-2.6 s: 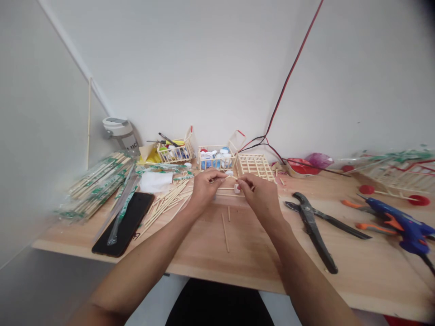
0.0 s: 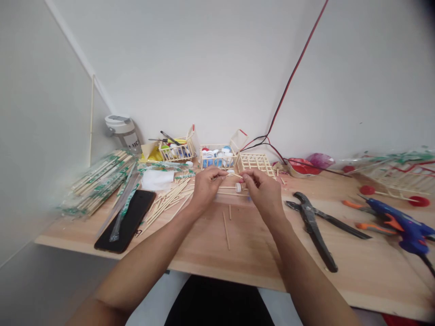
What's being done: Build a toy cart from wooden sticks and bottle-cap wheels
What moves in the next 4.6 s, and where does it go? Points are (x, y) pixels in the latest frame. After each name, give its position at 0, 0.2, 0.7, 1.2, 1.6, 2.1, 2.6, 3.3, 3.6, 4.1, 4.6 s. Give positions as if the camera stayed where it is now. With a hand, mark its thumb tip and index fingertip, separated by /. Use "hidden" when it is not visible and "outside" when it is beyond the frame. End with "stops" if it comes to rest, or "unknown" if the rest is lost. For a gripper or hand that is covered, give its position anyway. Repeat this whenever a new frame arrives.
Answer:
right hand: (245, 175)/(240, 175) (244, 176)/(240, 178) (241, 178)/(239, 183) (242, 180)/(240, 187) (242, 180)/(240, 188) (243, 181)/(239, 187) (243, 181)/(239, 187) (243, 182)/(240, 188) (243, 182)/(241, 189) (243, 180)/(240, 185) (243, 180)/(240, 185)

